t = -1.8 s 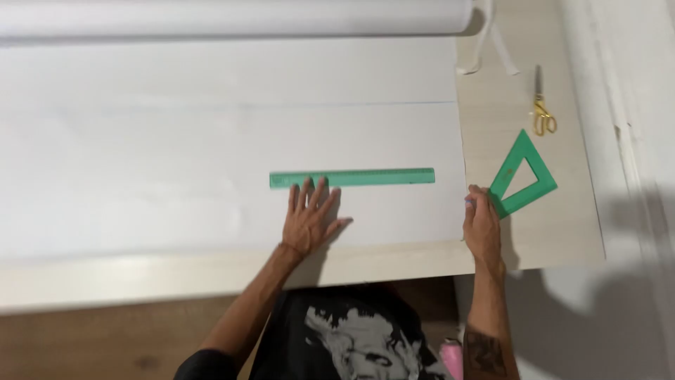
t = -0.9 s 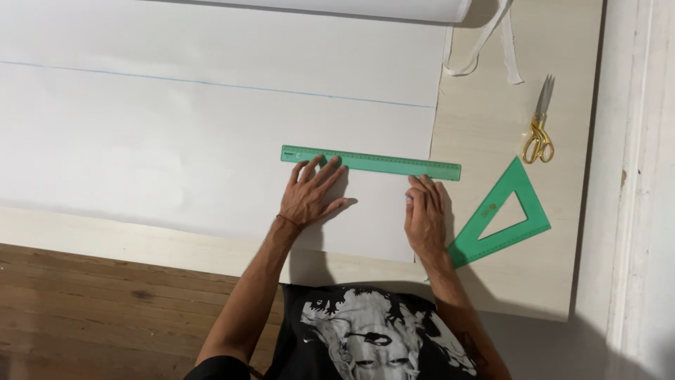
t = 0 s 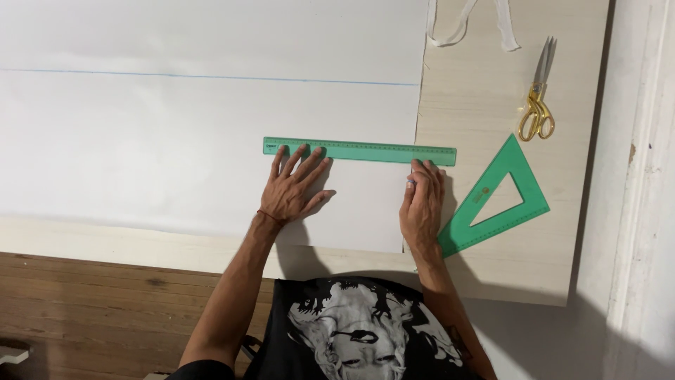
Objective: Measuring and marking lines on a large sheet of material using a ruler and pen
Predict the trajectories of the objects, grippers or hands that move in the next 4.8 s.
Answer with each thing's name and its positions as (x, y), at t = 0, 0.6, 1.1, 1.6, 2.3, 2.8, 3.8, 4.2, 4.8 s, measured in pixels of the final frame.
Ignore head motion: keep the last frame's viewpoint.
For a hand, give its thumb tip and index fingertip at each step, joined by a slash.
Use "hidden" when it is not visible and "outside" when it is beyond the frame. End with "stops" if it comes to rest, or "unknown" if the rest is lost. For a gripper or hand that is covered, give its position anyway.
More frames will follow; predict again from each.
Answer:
green straight ruler: (360, 151) (361, 151) (361, 150) (358, 151) (349, 150) stops
small blue marking chalk: (409, 183) (412, 181) (412, 179) (402, 160) (342, 135) (343, 137) (340, 137) (342, 134) (316, 112)
right hand: (410, 182)/(408, 181) (411, 181)/(409, 179) (411, 181)/(410, 178) (400, 163)/(404, 156) (345, 137)/(343, 133) (346, 139)/(344, 134) (342, 137)/(342, 134) (344, 135)/(343, 131) (315, 110)/(316, 105)

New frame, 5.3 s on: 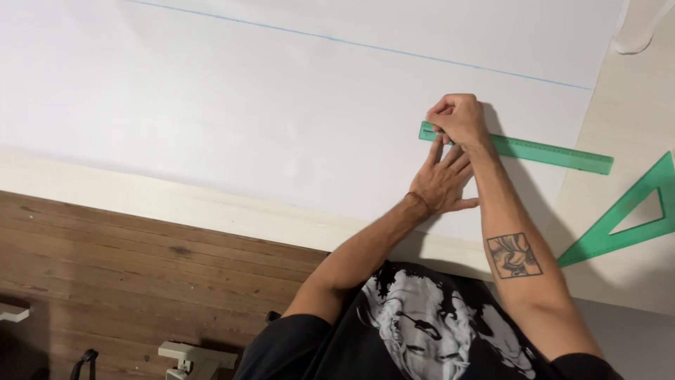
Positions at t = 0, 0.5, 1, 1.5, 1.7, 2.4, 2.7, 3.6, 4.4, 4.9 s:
green straight ruler: (515, 148) (516, 148) (518, 147) (523, 150) (501, 145) (448, 165) (397, 141) (372, 118) stops
small blue marking chalk: hidden hidden hidden (475, 95) (573, 132) (546, 195) (511, 189) (442, 154) (444, 153) (448, 142)
left hand: (483, 201)/(482, 157) (489, 202)/(491, 153) (489, 199)/(490, 153) (489, 204)/(492, 154) (487, 205)/(491, 151) (421, 202)/(420, 162) (372, 185)/(368, 145) (349, 167)/(344, 122) stops
right hand: (429, 118)/(429, 114) (433, 115)/(433, 112) (432, 114)/(431, 111) (476, 96)/(480, 87) (577, 130)/(578, 126) (551, 196)/(551, 193) (511, 192)/(514, 187) (440, 154)/(440, 153) (443, 152)/(442, 151) (447, 139)/(449, 138)

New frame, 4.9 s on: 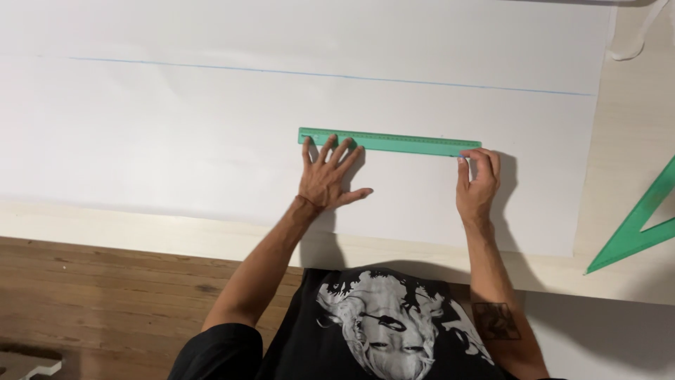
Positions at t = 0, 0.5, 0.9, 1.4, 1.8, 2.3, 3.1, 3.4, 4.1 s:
green straight ruler: (390, 144) (383, 144) stops
small blue marking chalk: (462, 158) (373, 131) (374, 131) (373, 131) (372, 130) (370, 112) hidden hidden (345, 114)
right hand: (461, 156)/(462, 155) (372, 132)/(371, 127) (376, 133)/(372, 128) (376, 131)/(373, 128) (377, 133)/(373, 129) (371, 113)/(371, 108) (301, 125)/(300, 123) (299, 126)/(298, 124) (345, 115)/(349, 106)

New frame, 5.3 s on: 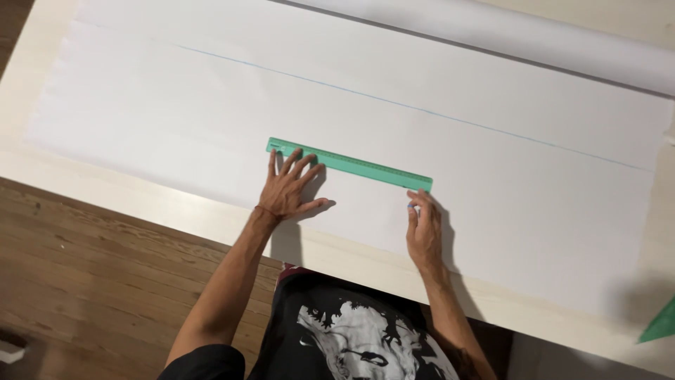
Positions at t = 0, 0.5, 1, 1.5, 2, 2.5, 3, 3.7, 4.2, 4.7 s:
green straight ruler: (349, 165) (330, 145) (334, 141) (336, 138) (336, 137) (336, 139) (331, 139) (325, 138) stops
small blue marking chalk: (411, 208) (380, 181) (382, 178) (384, 178) (385, 177) (387, 177) (325, 129) (318, 123) (321, 121) (324, 99)
left hand: (328, 203)/(323, 167) (301, 186)/(305, 146) (305, 184)/(307, 143) (308, 179)/(309, 140) stops
right hand: (410, 207)/(409, 205) (378, 181)/(379, 178) (379, 178)/(382, 178) (381, 176)/(383, 177) (381, 177)/(384, 177) (387, 173)/(387, 173) (325, 129)/(326, 127) (321, 125)/(320, 122) (321, 122)/(322, 119) (323, 97)/(327, 93)

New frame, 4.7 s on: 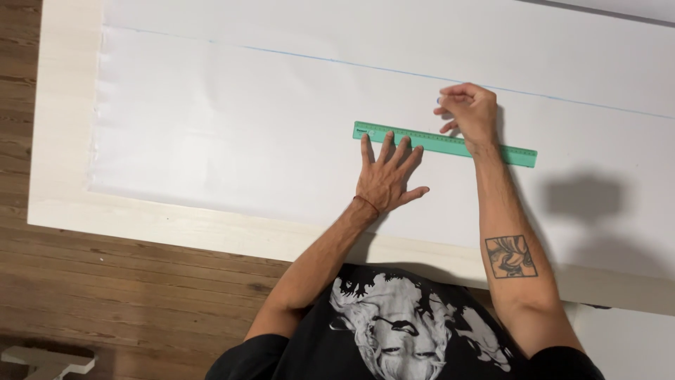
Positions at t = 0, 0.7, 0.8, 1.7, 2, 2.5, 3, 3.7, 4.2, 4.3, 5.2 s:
green straight ruler: (444, 145) (432, 144) (430, 144) (431, 147) (442, 149) (392, 151) (315, 131) (303, 122) stops
small blue marking chalk: (440, 100) (361, 118) (362, 117) (365, 108) (451, 135) (486, 191) (377, 162) (368, 153) (368, 154) (368, 154) (374, 157)
left hand: (430, 189)/(422, 148) (424, 197)/(419, 149) (424, 196)/(418, 149) (423, 196)/(416, 152) (426, 196)/(420, 149) (371, 196)/(364, 157) (293, 176)/(288, 135) (285, 170)/(278, 127) (286, 167)/(276, 125) (287, 167)/(277, 125) (278, 159)/(267, 120)
right hand: (441, 99)/(441, 92) (363, 119)/(363, 115) (363, 119)/(363, 115) (367, 110)/(365, 105) (452, 135)/(455, 130) (491, 192)/(490, 183) (375, 166)/(375, 166) (366, 155)/(367, 156) (366, 157)/(367, 155) (367, 156)/(367, 153) (375, 157)/(372, 143)

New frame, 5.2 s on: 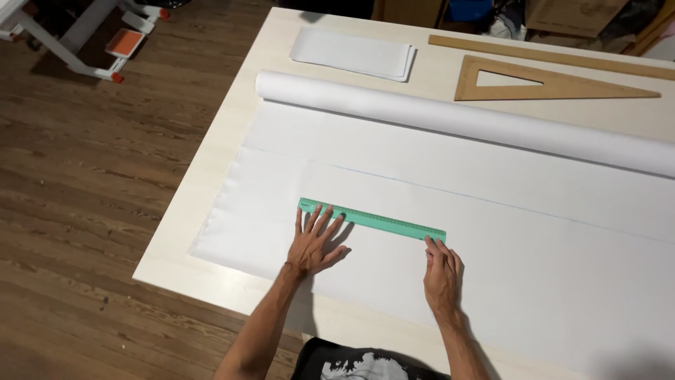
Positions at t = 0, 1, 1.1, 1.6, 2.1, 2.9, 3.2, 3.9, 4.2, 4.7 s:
small blue marking chalk: (428, 253) (440, 251) (442, 251) (444, 252) (455, 254) (472, 256) (471, 257) (465, 254) (450, 254) (425, 253)
left hand: (347, 247)/(344, 216) (375, 231)/(354, 203) (354, 230)/(329, 206) (341, 246)/(319, 223) (333, 244)/(311, 223) (315, 242)/(292, 224) (317, 241)/(295, 222) (327, 241)/(308, 221) (343, 250)/(327, 225) (357, 258)/(354, 222)
right hand: (428, 254)/(427, 242) (441, 254)/(438, 249) (444, 253)/(440, 248) (445, 252)/(442, 246) (452, 252)/(449, 243) (475, 254)/(475, 252) (475, 256)/(475, 253) (469, 255)/(467, 251) (469, 253)/(470, 250) (426, 252)/(425, 243)

